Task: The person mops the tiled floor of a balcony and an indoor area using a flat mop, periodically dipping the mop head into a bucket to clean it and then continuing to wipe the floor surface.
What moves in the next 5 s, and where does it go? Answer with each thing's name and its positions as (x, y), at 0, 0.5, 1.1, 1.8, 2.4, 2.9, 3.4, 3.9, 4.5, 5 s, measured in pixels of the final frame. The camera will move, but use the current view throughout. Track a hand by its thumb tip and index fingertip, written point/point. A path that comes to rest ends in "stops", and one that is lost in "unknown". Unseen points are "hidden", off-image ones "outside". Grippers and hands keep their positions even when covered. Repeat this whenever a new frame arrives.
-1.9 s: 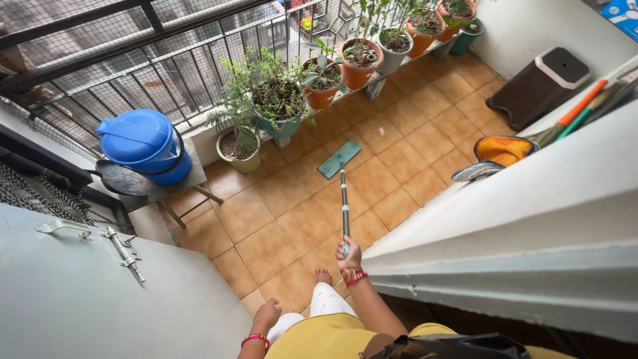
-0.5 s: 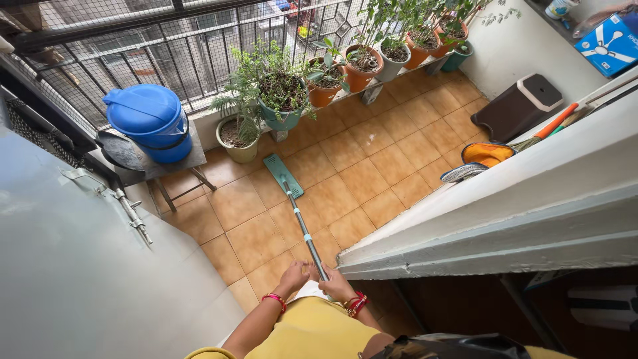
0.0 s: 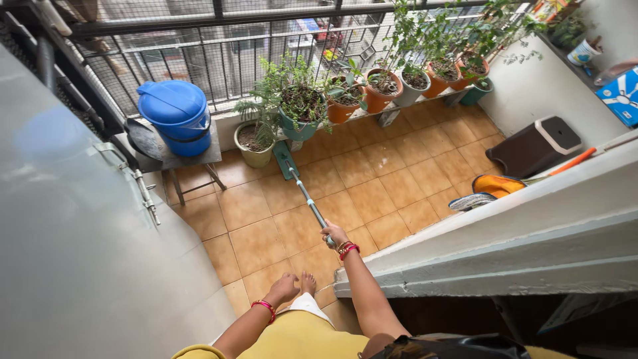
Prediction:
teal flat mop with metal handle: (301, 187) (290, 206) (277, 240) (257, 197) (252, 206) (259, 224) (291, 238) (311, 218) (298, 215) (282, 202)
left hand: (303, 285)/(299, 274) (292, 284)/(290, 272) (317, 302)/(315, 296) (284, 252)/(277, 224) (279, 263)/(269, 233) (295, 282)/(297, 255) (330, 285)/(328, 271) (338, 282)/(339, 273) (349, 258)/(345, 254) (297, 276)/(287, 256)
right hand: (316, 230)/(318, 216) (300, 261)/(301, 244) (319, 315)/(312, 295) (275, 242)/(272, 228) (272, 259)/(270, 239) (295, 286)/(292, 269) (336, 319)/(336, 302) (330, 287)/(335, 267) (342, 275)/(335, 254) (316, 256)/(308, 234)

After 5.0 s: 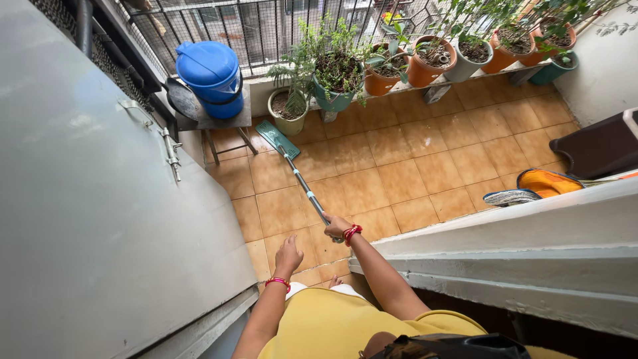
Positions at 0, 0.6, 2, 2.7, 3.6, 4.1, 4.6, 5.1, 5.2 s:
teal flat mop with metal handle: (298, 176) (303, 206) (235, 186) (240, 188) (246, 214) (246, 211) (270, 238) (330, 313) (336, 327)
left hand: (304, 249)/(296, 228) (341, 261)/(339, 256) (258, 262)/(245, 242) (257, 272)/(251, 259) (272, 258)/(270, 234) (284, 259)/(285, 246) (310, 269)/(306, 266) (385, 348)/(375, 345) (388, 354)/(377, 351)
right hand: (325, 233)/(321, 210) (344, 282)/(338, 255) (242, 238)/(250, 223) (270, 254)/(270, 228) (295, 285)/(288, 257) (292, 284)/(280, 258) (319, 286)/(312, 274) outside/(392, 355) outside

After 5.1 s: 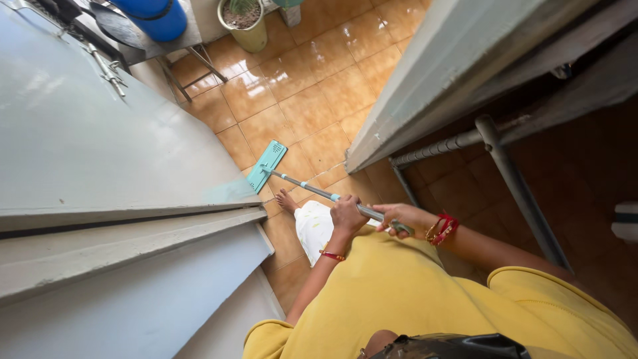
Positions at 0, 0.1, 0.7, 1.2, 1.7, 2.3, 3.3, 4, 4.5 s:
teal flat mop with metal handle: (307, 186) (313, 194) (317, 214) (266, 142) (231, 83) (278, 137) (247, 129) (272, 114) (307, 67)
left hand: (368, 207)/(359, 207) (370, 210)/(360, 210) (350, 216)/(342, 219) (305, 163)/(299, 168) (271, 120)/(260, 109) (307, 156)/(301, 158) (273, 159)/(267, 155) (303, 151)/(294, 142) (323, 125)/(321, 105)
right hand: (384, 221)/(372, 208) (386, 225)/(372, 213) (368, 265)/(361, 263) (312, 212)/(307, 207) (258, 138)/(255, 135) (298, 180)/(298, 183) (269, 205)/(273, 202) (270, 180)/(274, 182) (298, 137)/(299, 140)

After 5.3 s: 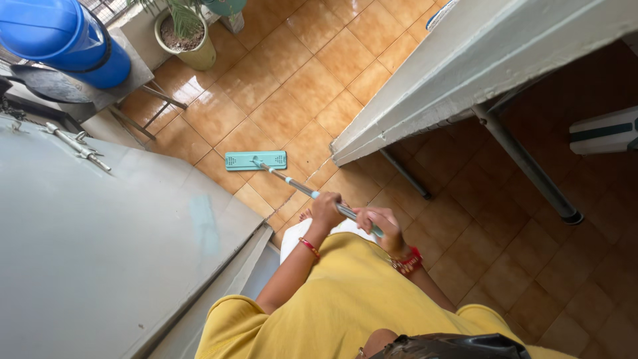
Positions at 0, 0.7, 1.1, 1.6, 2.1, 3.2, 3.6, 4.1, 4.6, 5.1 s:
teal flat mop with metal handle: (292, 182) (298, 212) (344, 226) (355, 202) (350, 207) (298, 213) (293, 203) (289, 196) (275, 219) (307, 220)
left hand: (345, 204)/(341, 205) (317, 217)/(316, 221) (359, 232)/(359, 236) (361, 207)/(359, 209) (365, 222)/(358, 220) (341, 241)/(337, 237) (335, 224)/(331, 223) (327, 220)/(322, 217) (307, 223)/(303, 221) (345, 226)/(334, 224)
right hand: (373, 210)/(371, 227) (349, 287)/(350, 285) (397, 319)/(403, 314) (390, 266)/(393, 273) (404, 251)/(405, 268) (411, 253)/(406, 260) (419, 241)/(414, 250) (405, 240)/(399, 249) (356, 232)/(354, 244) (378, 259)/(372, 277)

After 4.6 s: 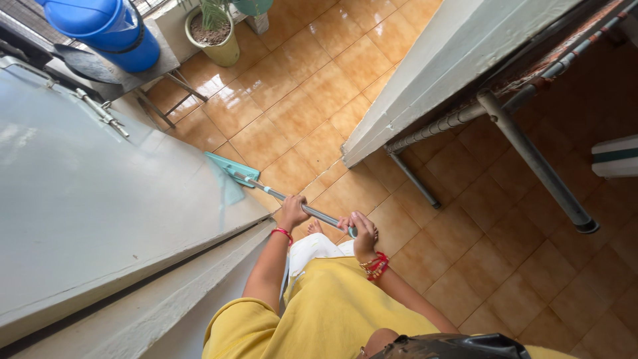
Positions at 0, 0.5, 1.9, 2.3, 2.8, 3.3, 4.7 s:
teal flat mop with metal handle: (279, 196) (309, 196) (321, 207) (317, 190) (346, 174) (351, 174) (262, 165)
left hand: (311, 207)/(307, 205) (348, 211)/(337, 208) (347, 220)/(341, 221) (341, 199)/(334, 202) (366, 189)/(355, 189) (373, 211)/(369, 209) (300, 201)/(298, 200)
right hand: (357, 214)/(354, 225) (375, 231)/(368, 249) (355, 283)/(361, 286) (339, 277)/(350, 278) (348, 266)/(350, 262) (374, 253)/(379, 235) (348, 234)/(340, 222)

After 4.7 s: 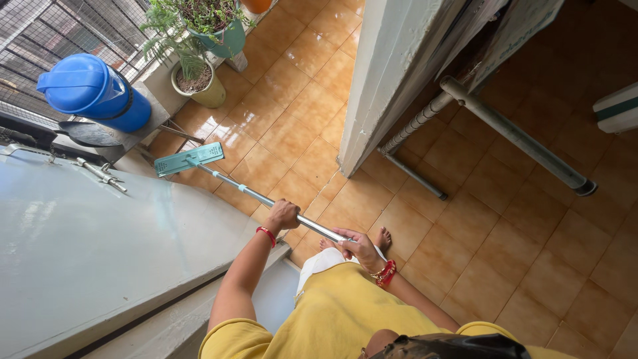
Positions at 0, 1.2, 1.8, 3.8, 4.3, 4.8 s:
teal flat mop with metal handle: (249, 192) (293, 215) (276, 210) hidden hidden (206, 164)
left hand: (294, 219)/(293, 219) (336, 236)/(333, 237) (305, 210)/(301, 214) unknown
right hand: (341, 242)/(333, 232) (362, 267)/(354, 257) (331, 250)/(326, 232) (246, 177)/(241, 170) (253, 191)/(244, 185) (243, 190)/(233, 185)

